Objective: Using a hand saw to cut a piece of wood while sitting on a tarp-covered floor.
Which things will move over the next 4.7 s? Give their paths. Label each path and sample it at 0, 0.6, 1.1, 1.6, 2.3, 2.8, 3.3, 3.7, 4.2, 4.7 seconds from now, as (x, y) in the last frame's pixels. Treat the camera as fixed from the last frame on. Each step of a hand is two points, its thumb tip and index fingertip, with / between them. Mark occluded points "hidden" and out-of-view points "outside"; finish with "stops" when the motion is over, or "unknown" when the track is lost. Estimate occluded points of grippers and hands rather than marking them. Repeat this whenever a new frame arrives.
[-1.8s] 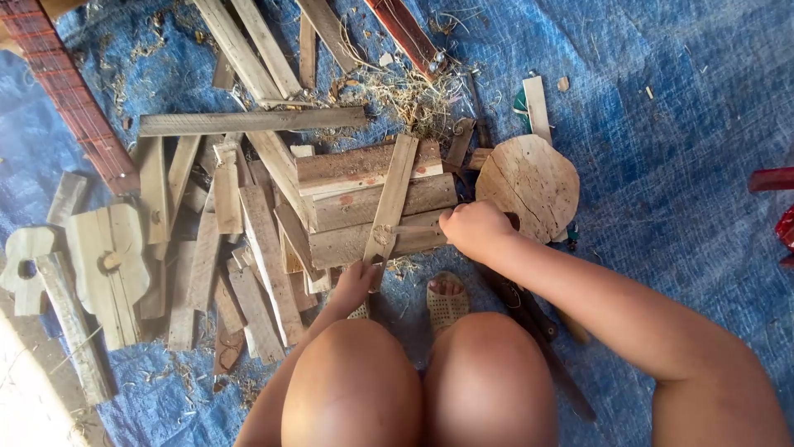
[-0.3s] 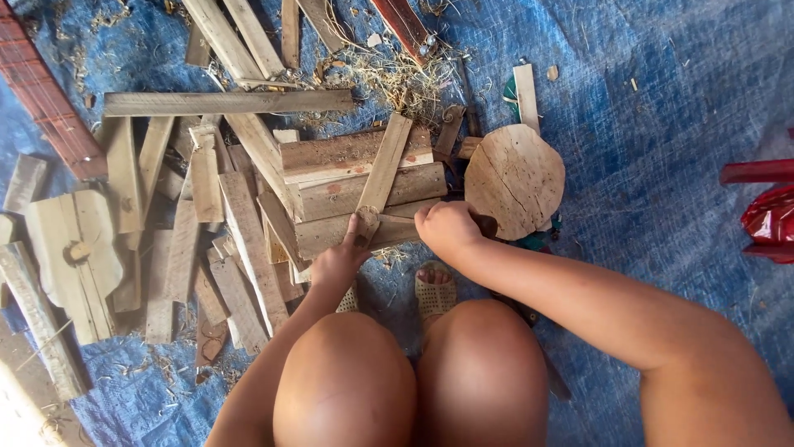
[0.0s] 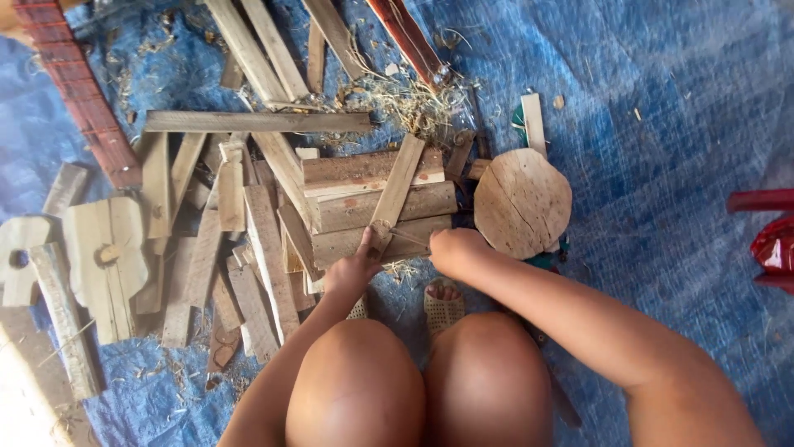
narrow-bladed hand tool with wooden handle: (432, 250) (437, 227) (437, 226) (440, 235) (447, 233) (444, 237) (444, 232) (437, 240) (425, 253) (436, 234)
right hand: (432, 250)/(444, 247) (446, 224)/(436, 212) (446, 220)/(443, 212) (443, 245)/(454, 237) (449, 241)/(455, 220) (450, 249)/(458, 230) (444, 239)/(456, 225) (437, 247)/(453, 239) (421, 257)/(441, 276) (439, 241)/(454, 229)

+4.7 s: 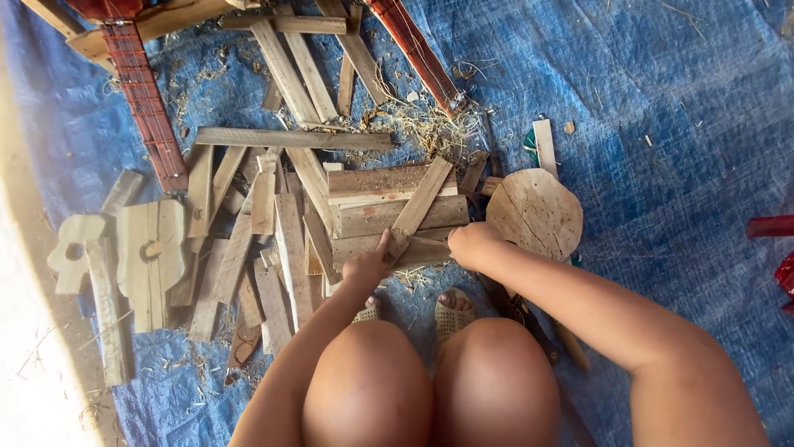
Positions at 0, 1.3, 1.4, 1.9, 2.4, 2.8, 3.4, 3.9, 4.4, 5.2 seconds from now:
narrow-bladed hand tool with wooden handle: (450, 246) (456, 235) (452, 230) (438, 207) (432, 203) (433, 205) (436, 210) (426, 225) (449, 241) (456, 246)
flat wooden slat with carved round notch: (417, 207) (403, 186) (403, 187) (406, 186) (407, 185) (407, 187) (404, 182) (401, 181) (421, 226) (414, 236)
left hand: (392, 278)/(383, 232) (372, 237)/(369, 200) (370, 230)/(363, 208) (370, 234)/(365, 205) (370, 234)/(365, 206) (369, 236)/(364, 208) (369, 236)/(362, 206) (372, 235)/(363, 206) (359, 233)/(376, 211) (375, 217)/(382, 194)
right hand: (453, 253)/(468, 242) (462, 244)/(475, 233) (456, 238)/(469, 225) (436, 213)/(454, 213) (446, 200)/(455, 206) (432, 207)/(453, 210) (432, 219)/(448, 212) (420, 214)/(428, 242) (449, 251)/(468, 244) (461, 252)/(472, 239)

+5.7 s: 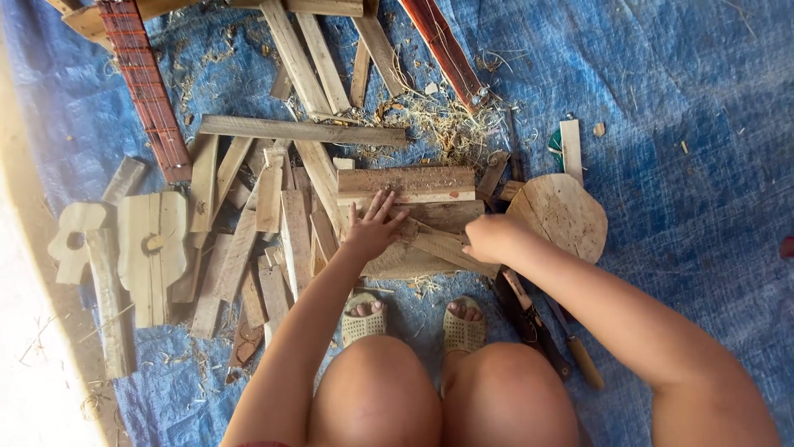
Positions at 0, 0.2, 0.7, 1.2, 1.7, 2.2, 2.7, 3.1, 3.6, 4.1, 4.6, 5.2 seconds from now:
narrow-bladed hand tool with wooden handle: (465, 241) (456, 235) (448, 259) (464, 241) (458, 251) (458, 255) (469, 247) (461, 242) (452, 255) (465, 253) (462, 256) (454, 277)
right hand: (466, 249)/(487, 245) (464, 240)/(481, 239) (445, 264)/(465, 279) (473, 246)/(479, 229) (458, 258)/(475, 267) (455, 265)/(472, 270) (469, 255)/(487, 250) (459, 248)/(484, 256) (443, 260)/(464, 278) (466, 258)/(480, 257) (461, 261)/(478, 270) (448, 265)/(448, 294)

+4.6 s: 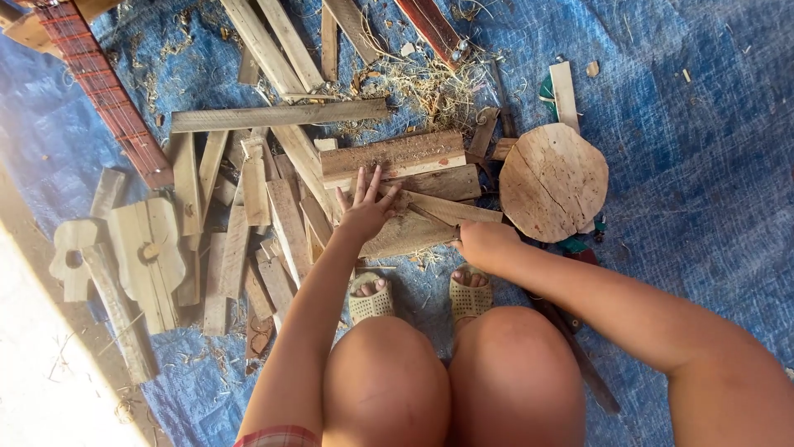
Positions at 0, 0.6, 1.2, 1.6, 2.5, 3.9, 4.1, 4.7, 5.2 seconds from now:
narrow-bladed hand tool with wooden handle: (457, 230) (450, 253) (468, 226) (451, 208) (460, 221) (447, 217) (458, 221) (451, 217) (451, 223)
flat wooden slat with carved round notch: (435, 209) (436, 209) (436, 199) (428, 200) (436, 197) stops
right hand: (457, 236)/(475, 241) (442, 242)/(446, 271) (471, 237)/(486, 230) (463, 200)/(468, 196) (466, 222)/(476, 219) (446, 226)/(462, 220) (459, 229)/(475, 222) (454, 219)/(472, 228) (436, 221)/(464, 237)

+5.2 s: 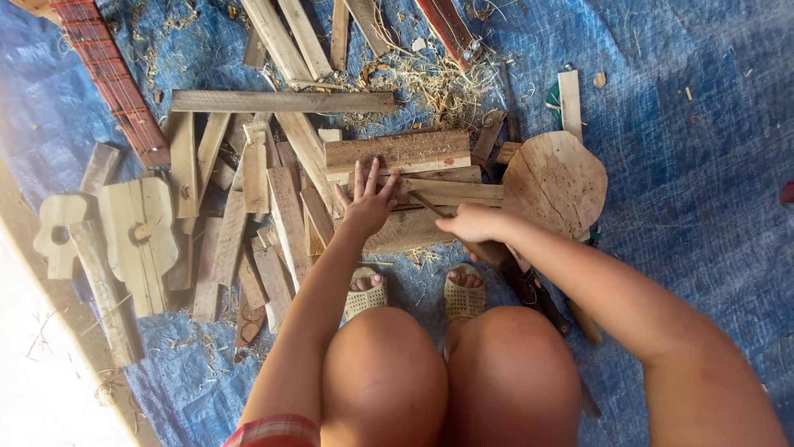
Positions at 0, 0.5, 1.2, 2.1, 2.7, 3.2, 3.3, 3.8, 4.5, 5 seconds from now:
narrow-bladed hand tool with wooden handle: (454, 223) (465, 203) (465, 199) (464, 218) (444, 227) (460, 217) (460, 218) (450, 223) (459, 223) (457, 221)
right hand: (440, 221)/(465, 239) (462, 212)/(487, 207) (466, 207)/(486, 203) (474, 224)/(482, 221) (424, 227)/(449, 244) (459, 231)/(481, 232) (462, 235)/(482, 228) (438, 223)/(464, 238) (455, 233)/(476, 235) (455, 229)/(477, 239)

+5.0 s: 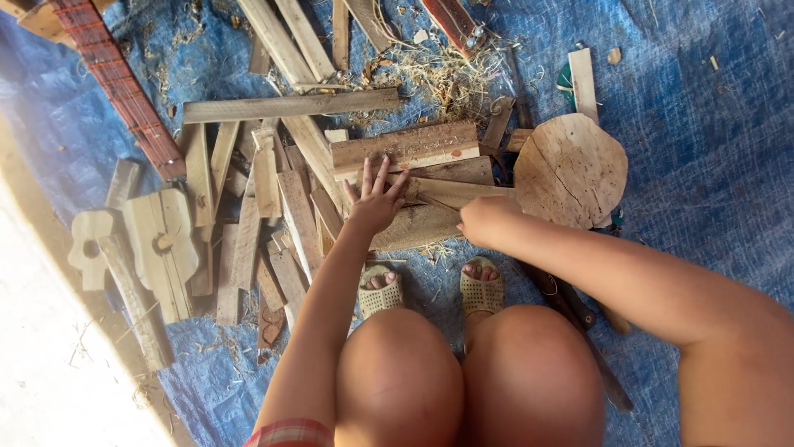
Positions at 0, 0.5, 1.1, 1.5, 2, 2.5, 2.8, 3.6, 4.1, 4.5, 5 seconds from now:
narrow-bladed hand tool with wooden handle: (464, 215) (455, 226) (456, 235) (467, 205) (455, 226) (458, 222) (458, 237) (460, 217) (455, 226) (472, 222) (470, 215)
flat wooden slat with carved round notch: (448, 194) (449, 192) (447, 187) (447, 189) (447, 190) (447, 186) (446, 185) (447, 188) (447, 185) (449, 195) (440, 209)
right hand: (463, 223)/(486, 232) (445, 228)/(465, 244) (440, 230)/(453, 248) (463, 214)/(488, 216) (457, 236)/(468, 240) (450, 209)/(455, 242) (451, 221)/(451, 253) (455, 223)/(477, 240) (450, 212)/(446, 242) (465, 230)/(485, 224) (468, 217)/(494, 233)

